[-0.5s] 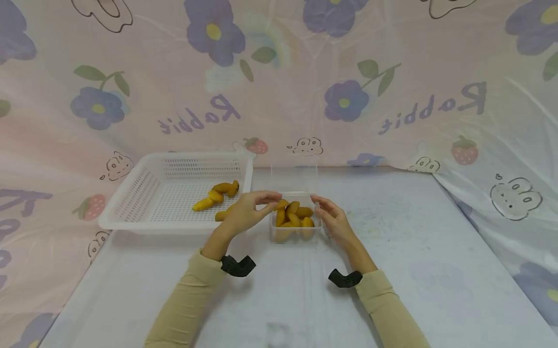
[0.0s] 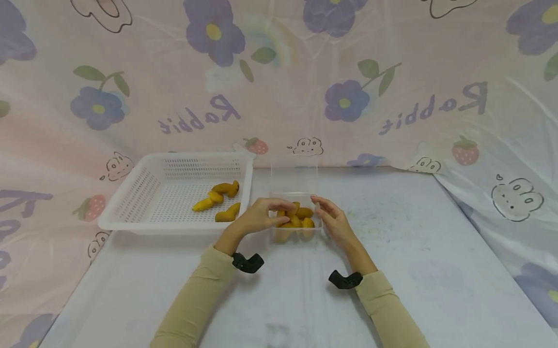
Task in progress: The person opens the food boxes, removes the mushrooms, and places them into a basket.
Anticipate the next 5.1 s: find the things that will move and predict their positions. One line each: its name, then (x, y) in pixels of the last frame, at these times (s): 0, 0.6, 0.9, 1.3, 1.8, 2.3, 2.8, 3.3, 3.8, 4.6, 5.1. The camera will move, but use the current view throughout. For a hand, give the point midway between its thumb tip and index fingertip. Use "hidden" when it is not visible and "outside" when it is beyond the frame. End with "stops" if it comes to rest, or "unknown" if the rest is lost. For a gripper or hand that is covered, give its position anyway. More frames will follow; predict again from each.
yellow-brown mushroom: (287, 228) (287, 228) (290, 224) (292, 221) (294, 210) (278, 204) (258, 198) (242, 195) (226, 195) (199, 202) (191, 217)
left hand: (295, 215) (301, 221) (300, 223) (301, 219) (297, 199) (276, 192) (252, 188) (233, 186) (215, 186) (187, 193) (188, 196)

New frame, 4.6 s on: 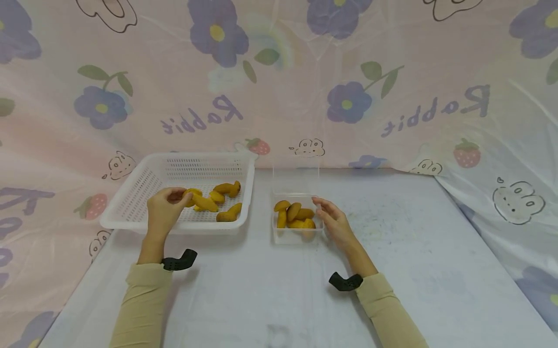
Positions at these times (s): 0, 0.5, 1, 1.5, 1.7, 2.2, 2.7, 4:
yellow-brown mushroom: (201, 201) (194, 216) stops
left hand: (189, 193) (189, 196) (185, 194) (193, 189) (202, 188) (231, 189) (255, 193) (286, 203)

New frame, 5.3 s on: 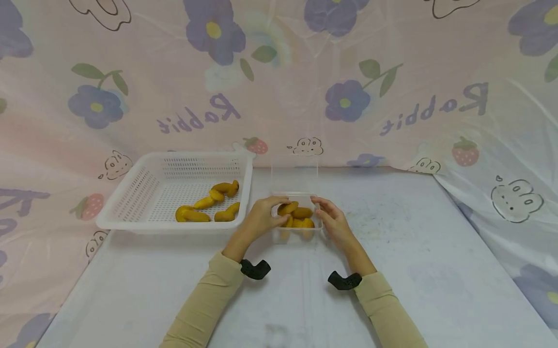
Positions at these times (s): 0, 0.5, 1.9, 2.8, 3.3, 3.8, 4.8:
yellow-brown mushroom: (286, 214) (288, 210) (262, 188) (211, 187) (182, 192) (162, 199) (156, 212)
left hand: (292, 210) (291, 204) (258, 178) (202, 178) (172, 183) (151, 189) (139, 201)

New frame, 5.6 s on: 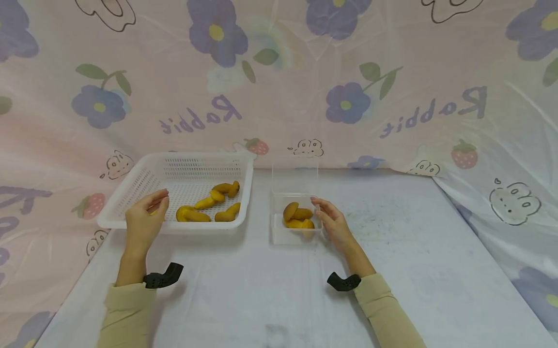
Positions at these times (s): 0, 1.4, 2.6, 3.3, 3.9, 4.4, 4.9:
yellow-brown mushroom: (297, 212) (297, 212) (297, 212) (299, 212) (299, 211) (297, 204) (292, 199)
left hand: (166, 195) (256, 200) (297, 204) (297, 213) (300, 211) (295, 204) (288, 199)

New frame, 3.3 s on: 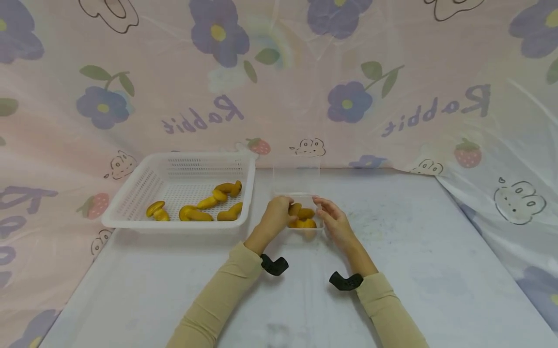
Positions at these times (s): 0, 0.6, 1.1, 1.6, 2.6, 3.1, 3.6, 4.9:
yellow-brown mushroom: (301, 212) (300, 210) (299, 203) (294, 199) (274, 170) (250, 155) (227, 151) (187, 185)
left hand: (299, 213) (301, 211) (297, 203) (290, 198) (267, 170) (241, 156) (216, 150) (185, 165)

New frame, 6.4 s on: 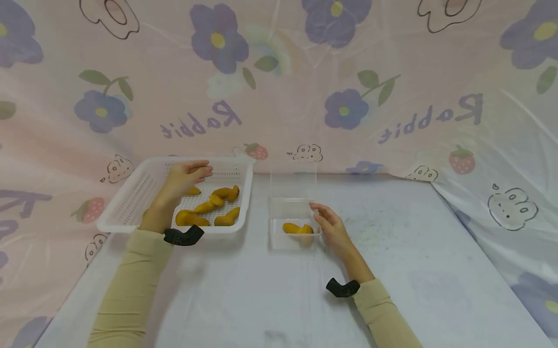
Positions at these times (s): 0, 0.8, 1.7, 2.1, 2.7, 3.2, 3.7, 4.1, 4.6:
left hand: (209, 164) (243, 177) (286, 197) (299, 206) (313, 221) (314, 224) (311, 229) (311, 229) (312, 224)

